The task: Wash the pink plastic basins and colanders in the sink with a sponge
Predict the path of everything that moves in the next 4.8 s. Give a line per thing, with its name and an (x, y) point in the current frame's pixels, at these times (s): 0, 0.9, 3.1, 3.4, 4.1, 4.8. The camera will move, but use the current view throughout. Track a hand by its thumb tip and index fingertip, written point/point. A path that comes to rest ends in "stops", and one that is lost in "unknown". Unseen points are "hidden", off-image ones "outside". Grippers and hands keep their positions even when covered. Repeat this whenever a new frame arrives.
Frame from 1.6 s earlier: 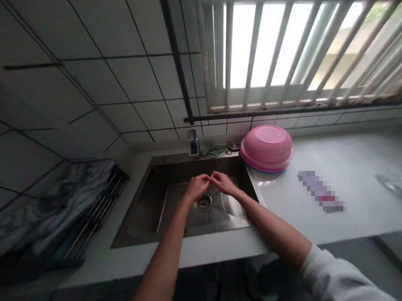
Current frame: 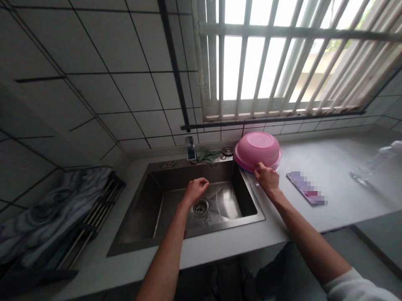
pink plastic colander: (258, 150) (267, 121) (200, 187) (201, 188) (200, 187) (196, 189)
right hand: (257, 170)/(258, 168) (287, 131)/(293, 129) (216, 186)/(215, 176) (219, 184)/(219, 186) (219, 183)/(218, 184) (214, 183)/(214, 185)

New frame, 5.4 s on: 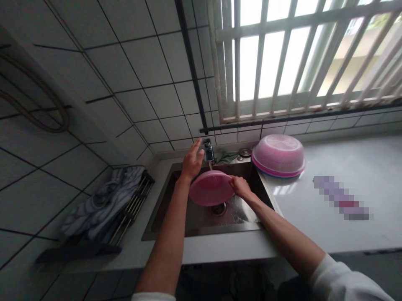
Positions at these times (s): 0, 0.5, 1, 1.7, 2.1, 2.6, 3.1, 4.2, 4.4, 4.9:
pink plastic colander: (212, 188) (214, 188) (221, 197) (219, 195) (234, 187) (233, 180) (234, 186) stops
green scouring sponge: (227, 156) (227, 156) (227, 156) (228, 156) (221, 185) (222, 180) (220, 190) (221, 188) (221, 192) (219, 194)
left hand: (203, 151)/(203, 140) (207, 159)/(206, 149) (213, 185)/(212, 173) (209, 184)/(210, 177) (221, 176)/(221, 170) (219, 175)/(216, 172) (219, 176)/(219, 170) (220, 178)/(221, 174) stops
right hand: (230, 181)/(228, 179) (231, 178)/(231, 176) (229, 175)/(230, 175) (232, 155)/(231, 157) (220, 179)/(219, 180) (221, 175)/(220, 176) (215, 186)/(215, 187) (218, 188)/(218, 187) (217, 189)/(217, 188) (214, 190)/(216, 190)

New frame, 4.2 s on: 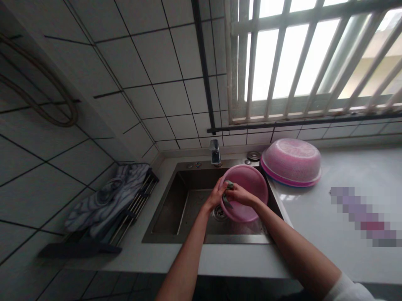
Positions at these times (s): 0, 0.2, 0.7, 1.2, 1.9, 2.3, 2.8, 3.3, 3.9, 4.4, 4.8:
green scouring sponge: (227, 193) (227, 197) (225, 199) (225, 191) (225, 184) (226, 185) (227, 185) (232, 180) (224, 192) (231, 180) (232, 180)
right hand: (224, 192)/(224, 191) (222, 194)/(223, 192) (220, 194)/(222, 195) (222, 186)/(222, 192) (222, 185)/(223, 187) (221, 189)/(222, 190) (224, 186)/(225, 187) (226, 182)/(227, 185) (220, 192)/(223, 193) (226, 182)/(226, 185) (227, 181)/(228, 185)

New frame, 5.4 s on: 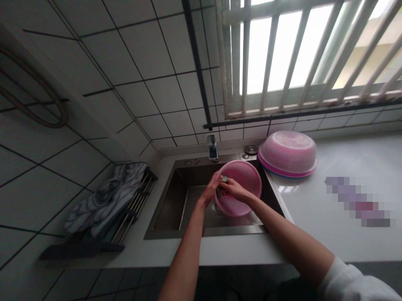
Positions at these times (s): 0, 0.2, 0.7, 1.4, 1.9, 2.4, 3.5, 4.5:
green scouring sponge: (222, 183) (229, 174) (225, 177) (220, 189) (219, 192) (222, 186) (221, 193) (230, 174)
left hand: (223, 177)/(225, 172) (225, 178)/(226, 171) (231, 185)/(226, 173) (220, 175)/(223, 178) (224, 178)/(225, 174) stops
right hand: (220, 182)/(220, 185) (224, 177)/(224, 180) (223, 177)/(223, 178) (217, 189)/(220, 191) (218, 194)/(218, 194) (220, 186)/(221, 187) (219, 192)/(218, 192) (225, 177)/(226, 178)

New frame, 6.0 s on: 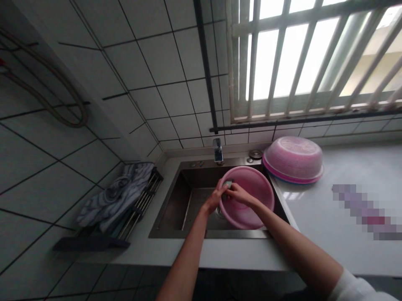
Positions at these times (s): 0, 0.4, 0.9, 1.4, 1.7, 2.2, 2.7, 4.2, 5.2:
green scouring sponge: (227, 187) (232, 180) (233, 179) (232, 179) (226, 187) (227, 187) (230, 182) (233, 182) (227, 186)
right hand: (224, 190)/(227, 193) (228, 183)/(228, 185) (229, 183)/(229, 184) (229, 181)/(229, 182) (222, 192)/(224, 195) (225, 186)/(224, 188) (225, 186)/(226, 189) (229, 182)/(228, 183) (225, 186)/(224, 187)

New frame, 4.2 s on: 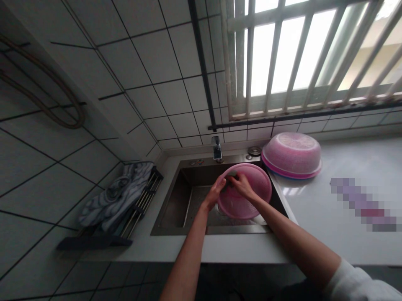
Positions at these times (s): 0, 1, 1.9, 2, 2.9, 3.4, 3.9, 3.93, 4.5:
green scouring sponge: (232, 179) (225, 183) (226, 186) (222, 193) (225, 188) (224, 185) (223, 183) stops
right hand: (228, 179)/(227, 180) (224, 183)/(223, 184) (225, 188)/(225, 190) (223, 194)/(222, 195) (225, 186)/(224, 187) (223, 184)/(222, 186) (222, 183)/(222, 185) (222, 184)/(222, 185) (224, 181)/(223, 182)

